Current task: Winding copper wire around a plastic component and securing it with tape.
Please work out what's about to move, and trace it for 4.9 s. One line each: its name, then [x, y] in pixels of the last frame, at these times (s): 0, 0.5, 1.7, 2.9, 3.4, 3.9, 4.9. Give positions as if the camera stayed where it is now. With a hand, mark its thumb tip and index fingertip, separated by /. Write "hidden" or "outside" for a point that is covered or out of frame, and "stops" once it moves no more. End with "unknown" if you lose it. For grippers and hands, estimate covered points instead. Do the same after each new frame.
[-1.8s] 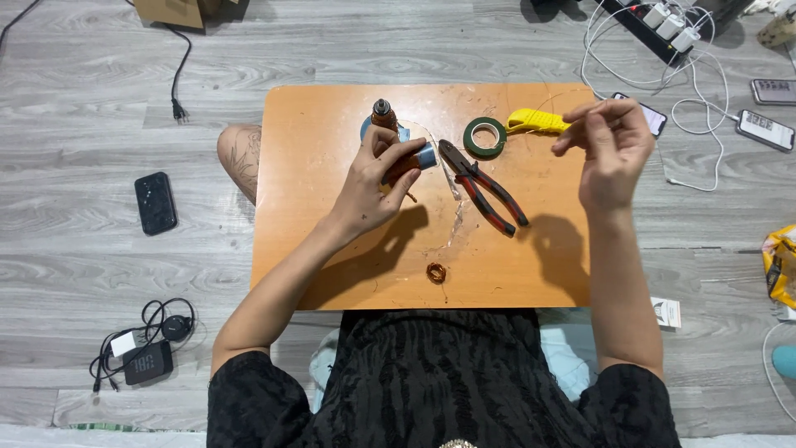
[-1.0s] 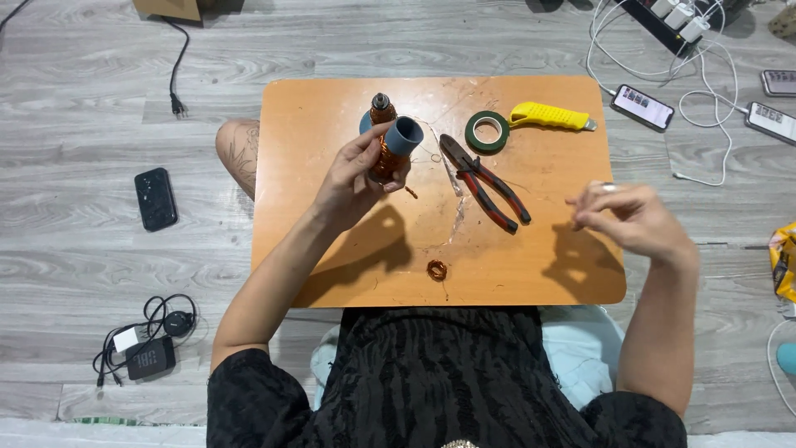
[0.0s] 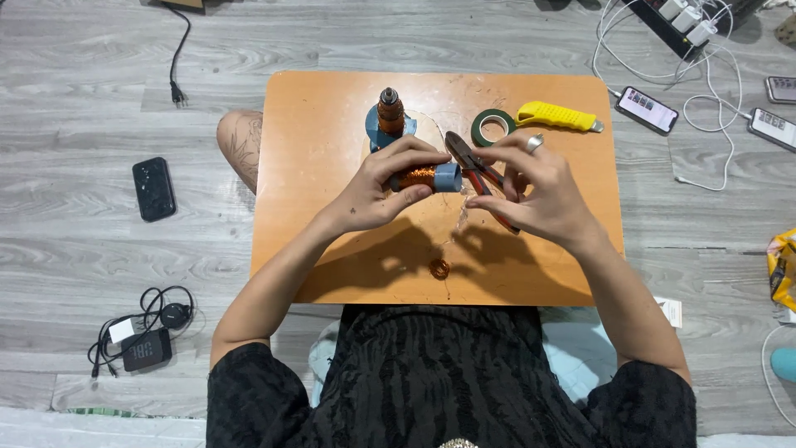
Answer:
gray-blue plastic tube wound with copper wire: [425, 178] [418, 162] [374, 153] [252, 132] [147, 111] [297, 160] [425, 160]
left hand: [432, 187]/[449, 159] [431, 174]/[441, 138] [382, 158]/[389, 134] [236, 121]/[244, 110] [124, 104]/[133, 93] [286, 147]/[297, 135] [410, 152]/[424, 132]
right hand: [473, 199]/[476, 152] [520, 181]/[516, 184] [679, 216]/[690, 212] unknown

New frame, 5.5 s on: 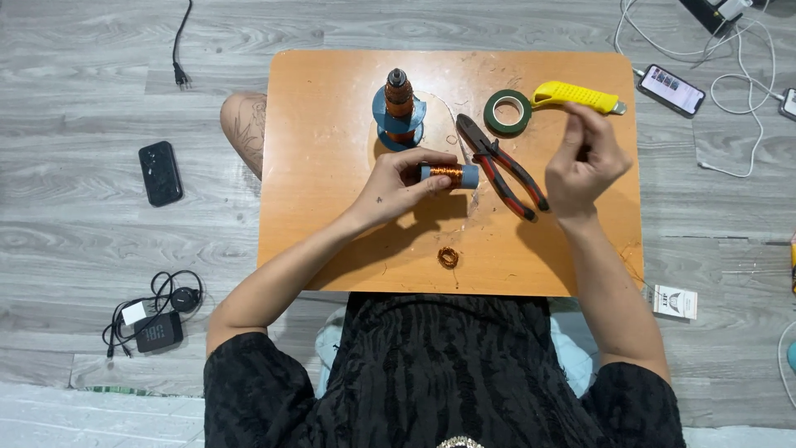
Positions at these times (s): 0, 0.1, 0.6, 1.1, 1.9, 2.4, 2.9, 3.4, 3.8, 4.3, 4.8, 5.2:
gray-blue plastic tube wound with copper wire: [446, 177] [446, 173] [444, 182] [449, 215] [447, 201] [454, 206] [441, 158] [458, 195] [436, 153] [444, 174] [446, 182] [438, 180]
left hand: [452, 179]/[458, 157] [451, 172]/[457, 153] [447, 187]/[452, 169] [451, 227]/[461, 202] [449, 209]/[454, 187] [450, 216]/[458, 188] [443, 172]/[440, 138] [458, 206]/[463, 180] [442, 165]/[441, 134] [447, 187]/[444, 150] [446, 194]/[443, 165] [439, 189]/[449, 159]
right hand: [579, 108]/[566, 98] [600, 110]/[587, 99] [635, 118]/[628, 108] [627, 110]/[618, 104] [469, 181]/[461, 183] [488, 172]/[466, 176] [462, 177]/[458, 186] [489, 162]/[477, 163] [467, 183]/[463, 186] [463, 180]/[459, 179] [473, 182]/[477, 185] [463, 186]/[456, 186]

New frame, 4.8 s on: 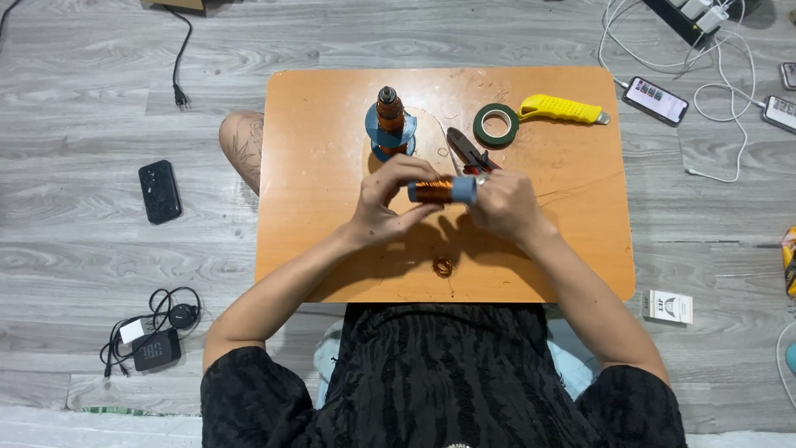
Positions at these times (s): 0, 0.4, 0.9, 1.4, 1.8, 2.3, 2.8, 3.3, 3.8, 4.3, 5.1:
gray-blue plastic tube wound with copper wire: [440, 190] [433, 190] [430, 208] [422, 209] [417, 211] stops
left hand: [440, 203]/[436, 174] [434, 198]/[443, 169] [443, 201]/[450, 198] [436, 192]/[445, 193] [431, 194]/[445, 174] [437, 207]/[448, 166] [439, 203]/[443, 161] [433, 199]/[445, 168] [429, 193]/[447, 178] [431, 202]/[445, 196] [429, 203]/[435, 178]
right hand: [467, 191]/[471, 194] [457, 195]/[450, 194] [455, 188]/[456, 181] [455, 189]/[465, 181] [456, 192]/[460, 187] [458, 194]/[457, 192] [463, 196]/[465, 193] [467, 183]/[467, 166] [472, 173]/[476, 172] [473, 166]/[479, 161] [453, 198]/[456, 174]

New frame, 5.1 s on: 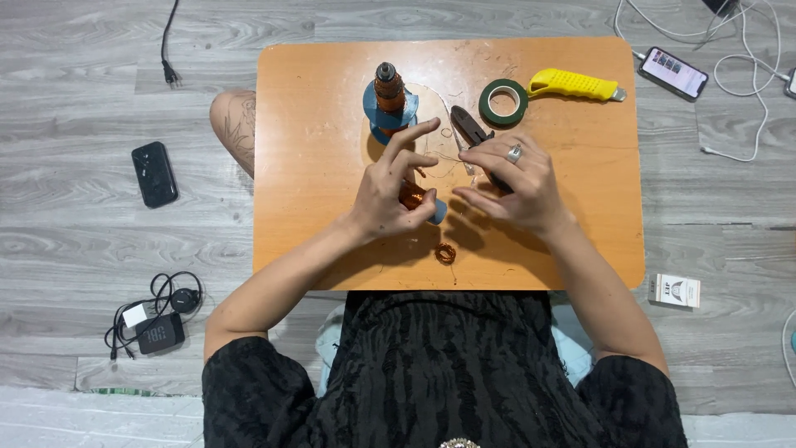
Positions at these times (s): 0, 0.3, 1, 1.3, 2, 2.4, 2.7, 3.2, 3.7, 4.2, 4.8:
gray-blue plastic tube wound with copper wire: [420, 202] [426, 209] [429, 219] [431, 220] [425, 212] [431, 209] [430, 210] [433, 205] [436, 202] [426, 202] [425, 201]
left hand: [432, 186]/[438, 160] [442, 198]/[453, 156] [454, 209]/[451, 140] [456, 213]/[449, 144] [452, 202]/[452, 177] [450, 197]/[453, 179] [449, 189]/[455, 176] [451, 183]/[457, 176] [445, 182]/[450, 181] [446, 183]/[451, 173] [444, 184]/[446, 181]
right hand: [457, 182]/[461, 156] [449, 185]/[455, 161] [439, 186]/[468, 159] [446, 185]/[474, 171] [440, 179]/[450, 171] [448, 173]/[454, 178] [450, 175]/[456, 176] [451, 182]/[457, 184] [455, 190]/[466, 197] [456, 191]/[458, 194] [459, 181]/[453, 185]

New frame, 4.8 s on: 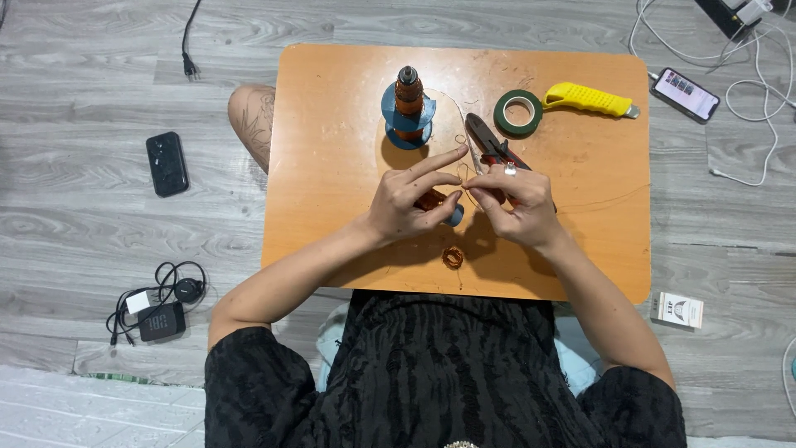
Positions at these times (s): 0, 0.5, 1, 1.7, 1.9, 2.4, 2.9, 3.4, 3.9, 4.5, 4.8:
gray-blue plastic tube wound with copper wire: [438, 204] [439, 206] [438, 211] [438, 214] [433, 206] [424, 195] [422, 193] [414, 179] [411, 181] [411, 182] [416, 188]
left hand: [457, 189]/[459, 185] [460, 182]/[463, 183] [463, 188]/[465, 191] [463, 192]/[465, 195] [452, 182]/[454, 183] [441, 172]/[445, 174] [436, 172]/[440, 173] [428, 151]/[432, 152] [427, 156]/[431, 155] [424, 155]/[430, 157] [432, 164]/[436, 165]
right hand: [473, 186]/[467, 190] [469, 183]/[462, 183] [468, 190]/[461, 186] [473, 174]/[479, 168] [470, 196]/[467, 187] [494, 188]/[470, 190] [495, 181]/[500, 148] [497, 183]/[505, 174] [473, 197]/[470, 196] [484, 181]/[477, 168] [481, 183]/[494, 142]

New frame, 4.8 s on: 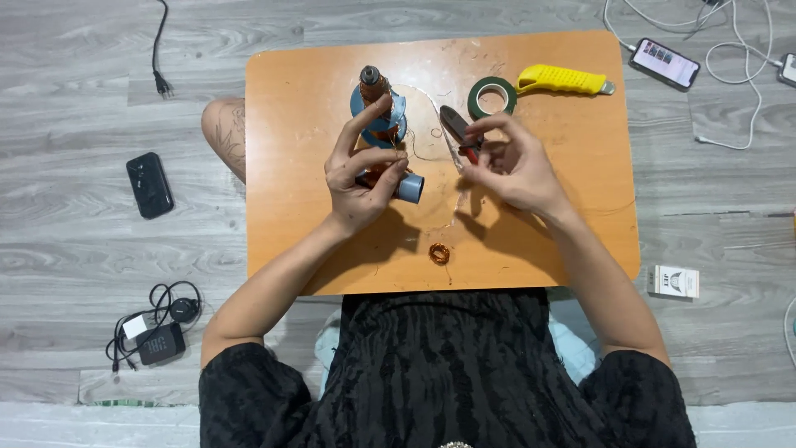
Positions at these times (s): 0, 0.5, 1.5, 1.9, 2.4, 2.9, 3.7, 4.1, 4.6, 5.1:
gray-blue plastic tube wound with copper wire: [391, 182] [397, 191] [399, 189] [400, 187] [400, 191] [401, 189] [399, 187] [401, 184] [403, 193] [411, 200]
left hand: [405, 156]/[408, 156] [414, 166]/[416, 168] [415, 164]/[418, 164] [416, 163]/[420, 163] [415, 164]/[418, 164] [416, 162]/[419, 161] [417, 161]/[418, 161] [421, 161]/[423, 163] [423, 167]/[425, 169] [427, 178]/[428, 183]
right hand: [459, 170]/[468, 126] [457, 172]/[477, 168] [474, 185]/[488, 193] [449, 185]/[459, 197] [444, 179]/[459, 193] [459, 177]/[463, 171] [455, 202]/[463, 203] [452, 191]/[471, 200] [462, 169]/[464, 163] [462, 162]/[460, 146]

